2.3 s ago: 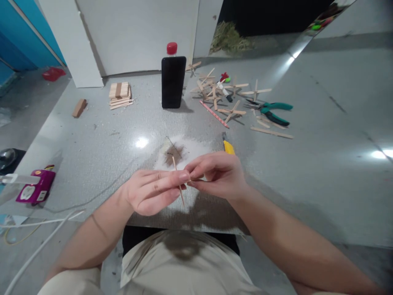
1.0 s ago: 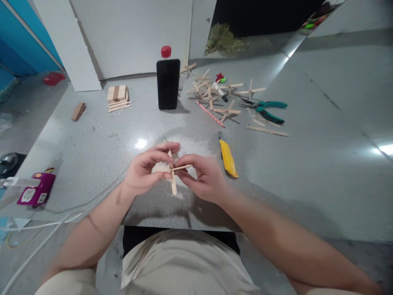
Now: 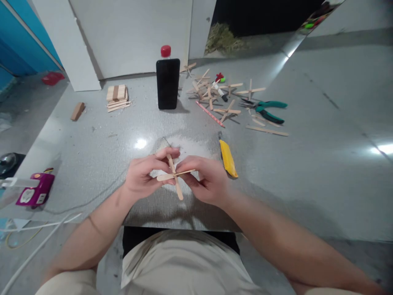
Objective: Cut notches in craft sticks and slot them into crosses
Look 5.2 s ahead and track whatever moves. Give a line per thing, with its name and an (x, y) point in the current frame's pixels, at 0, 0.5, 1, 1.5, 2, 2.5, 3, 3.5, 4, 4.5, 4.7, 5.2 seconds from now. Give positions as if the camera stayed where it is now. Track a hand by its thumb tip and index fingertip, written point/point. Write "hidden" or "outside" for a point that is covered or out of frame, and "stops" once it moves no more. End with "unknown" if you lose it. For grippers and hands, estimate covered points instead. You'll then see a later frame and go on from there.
wooden craft stick cross: (175, 175) (175, 179) (174, 181) (178, 180) (179, 179) (178, 179) (178, 175) (176, 167) (177, 170) (175, 173) (174, 174) (173, 178)
left hand: (177, 186)/(173, 176) (177, 190)/(173, 180) (174, 194)/(166, 175) (174, 201)/(166, 166) (162, 176)/(171, 167) (164, 175)/(171, 170) (165, 190)/(172, 165) (175, 203)/(173, 161) (178, 207)/(173, 165) (173, 189)/(177, 166) (170, 181)/(177, 166) (173, 189)/(175, 165)

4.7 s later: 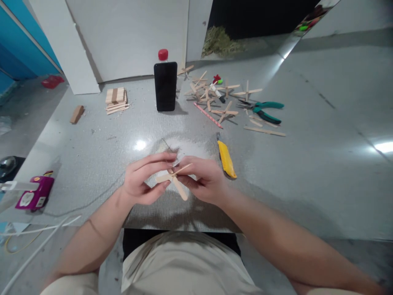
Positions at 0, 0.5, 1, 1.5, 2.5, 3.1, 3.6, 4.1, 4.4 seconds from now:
wooden craft stick cross: (173, 175) (172, 179) (173, 181) (171, 179) (192, 114) (185, 101) stops
left hand: (168, 182)/(175, 168) (171, 191)/(173, 167) (172, 190)/(173, 174) (170, 185)/(174, 170) (155, 150)/(154, 142) (155, 149)/(154, 141) (160, 154)/(159, 149) (125, 133)/(121, 128) (121, 130)/(115, 125)
right hand: (177, 177)/(172, 180) (176, 179)/(172, 180) (176, 178)/(171, 182) (173, 178)/(171, 180) (189, 116)/(192, 109) (183, 101)/(186, 94) (170, 125)/(169, 116) (123, 123)/(121, 117) (117, 117)/(117, 111)

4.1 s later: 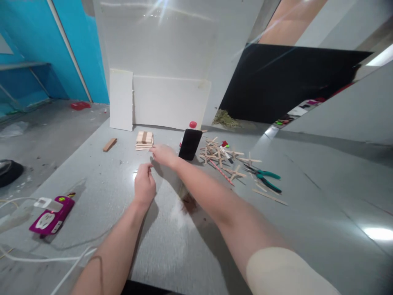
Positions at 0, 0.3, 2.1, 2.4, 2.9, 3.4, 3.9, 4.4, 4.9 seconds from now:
wooden craft stick: hidden hidden hidden (163, 169) (177, 189) (222, 189) (210, 199) stops
right hand: (151, 158)/(150, 152) (145, 151)/(146, 146) unknown

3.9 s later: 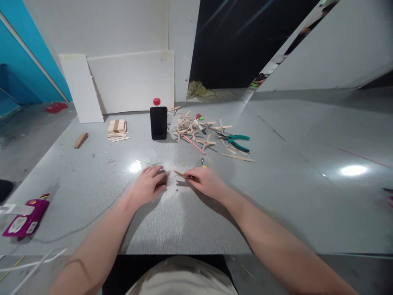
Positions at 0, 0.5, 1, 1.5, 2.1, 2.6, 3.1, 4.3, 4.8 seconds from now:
wooden craft stick: (181, 174) (182, 173) (181, 174) (181, 175) (180, 171) (188, 168) stops
wooden craft stick: hidden (182, 177) (182, 176) (178, 184) (177, 178) (176, 174) hidden hidden (150, 169)
yellow utility knife: (204, 166) (204, 166) (204, 166) (204, 166) (204, 166) (208, 176) (225, 162) (236, 167) (236, 167)
pink pencil: (195, 145) (195, 145) (195, 145) (195, 145) (195, 145) (195, 145) (195, 145) (198, 152) (213, 172)
left hand: (165, 186)/(168, 177) (176, 204)/(179, 193) (167, 186)/(163, 191) (166, 184)/(169, 182) (171, 189)/(174, 187) (165, 184)/(168, 178) (181, 184)/(183, 174) (166, 174)/(164, 166) (147, 179)/(146, 171)
right hand: (188, 180)/(183, 180) (189, 179)/(185, 180) (188, 178)/(183, 179) (181, 192)/(175, 183) (184, 186)/(185, 185) (200, 178)/(203, 170) (221, 163)/(224, 159) (203, 161)/(206, 155) (207, 165)/(207, 166)

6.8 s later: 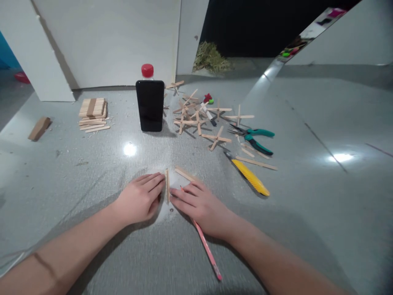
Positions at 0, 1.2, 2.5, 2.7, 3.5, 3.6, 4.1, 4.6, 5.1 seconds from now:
pink pencil: (204, 242) (203, 240) (203, 239) (203, 239) (206, 239) (216, 234) (211, 182) (211, 190) (213, 192)
left hand: (156, 195)/(169, 183) (164, 198)/(166, 187) (166, 202)/(165, 187) (166, 202)/(166, 187) (167, 203)/(167, 187) (167, 203)/(167, 187) (167, 201)/(168, 186) stops
right hand: (181, 206)/(171, 201) (181, 205)/(171, 201) (181, 206)/(171, 201) (181, 206)/(171, 201) (183, 204)/(170, 202) (186, 198)/(173, 195) (177, 181)/(178, 185) (179, 182)/(184, 186) (179, 181)/(185, 186)

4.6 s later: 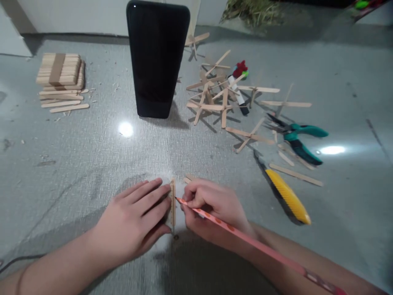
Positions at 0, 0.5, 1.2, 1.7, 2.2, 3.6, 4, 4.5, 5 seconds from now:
pink pencil: (252, 241) (254, 244) (253, 243) (252, 242) (247, 233) (254, 240) stops
left hand: (171, 224)/(173, 201) (170, 225)/(173, 202) (171, 233)/(171, 206) (173, 235)/(172, 202) (172, 236)/(170, 202) (172, 232)/(172, 201) stops

